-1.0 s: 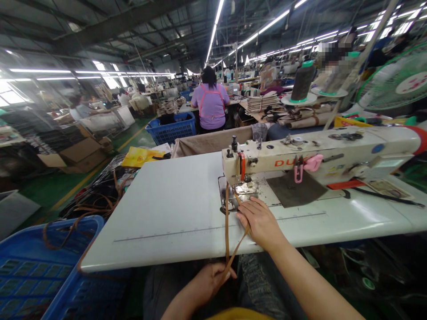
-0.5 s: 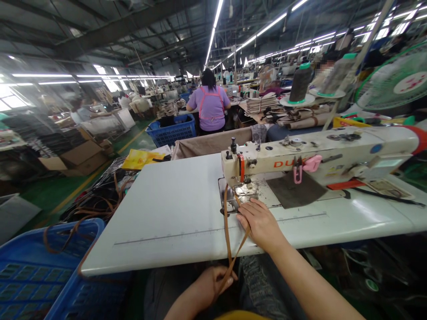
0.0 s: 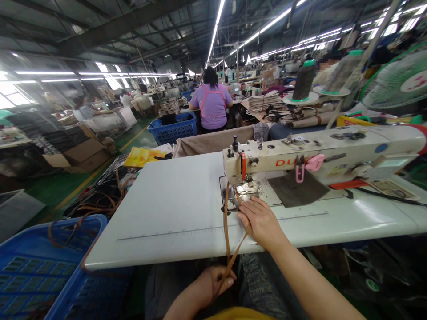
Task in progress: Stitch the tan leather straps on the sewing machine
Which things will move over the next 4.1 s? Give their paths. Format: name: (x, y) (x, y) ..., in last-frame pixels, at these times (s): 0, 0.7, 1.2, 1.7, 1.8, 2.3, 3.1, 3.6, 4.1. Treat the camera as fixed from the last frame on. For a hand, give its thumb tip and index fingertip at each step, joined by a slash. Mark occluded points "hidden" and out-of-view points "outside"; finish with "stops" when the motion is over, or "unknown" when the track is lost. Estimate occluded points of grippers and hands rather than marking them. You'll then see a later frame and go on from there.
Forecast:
left hand: (235, 282)/(235, 282) (214, 275)/(216, 277) (186, 276)/(191, 273) (196, 315)/(201, 312) (192, 316)/(197, 313) outside outside (184, 317)/(185, 317) (203, 318)/(204, 318)

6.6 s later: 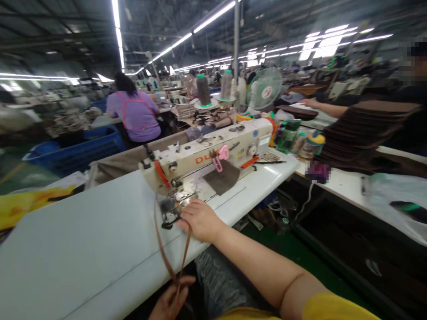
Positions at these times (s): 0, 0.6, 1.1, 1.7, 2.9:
left hand: (186, 285)/(192, 282) (183, 287)/(189, 289) (189, 298)/(189, 291) (190, 299)/(191, 300) unknown

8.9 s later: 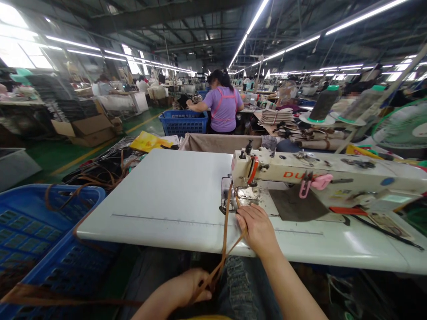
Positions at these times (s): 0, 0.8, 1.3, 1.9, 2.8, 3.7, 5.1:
left hand: (214, 300)/(216, 290) (220, 288)/(220, 258) (225, 293)/(222, 293) (215, 265)/(212, 260) (217, 273)/(213, 265) (210, 274)/(210, 269) unknown
right hand: (238, 215)/(236, 212) (237, 215)/(235, 212) (237, 215)/(236, 214) (237, 216)/(237, 217) (237, 216)/(238, 218) stops

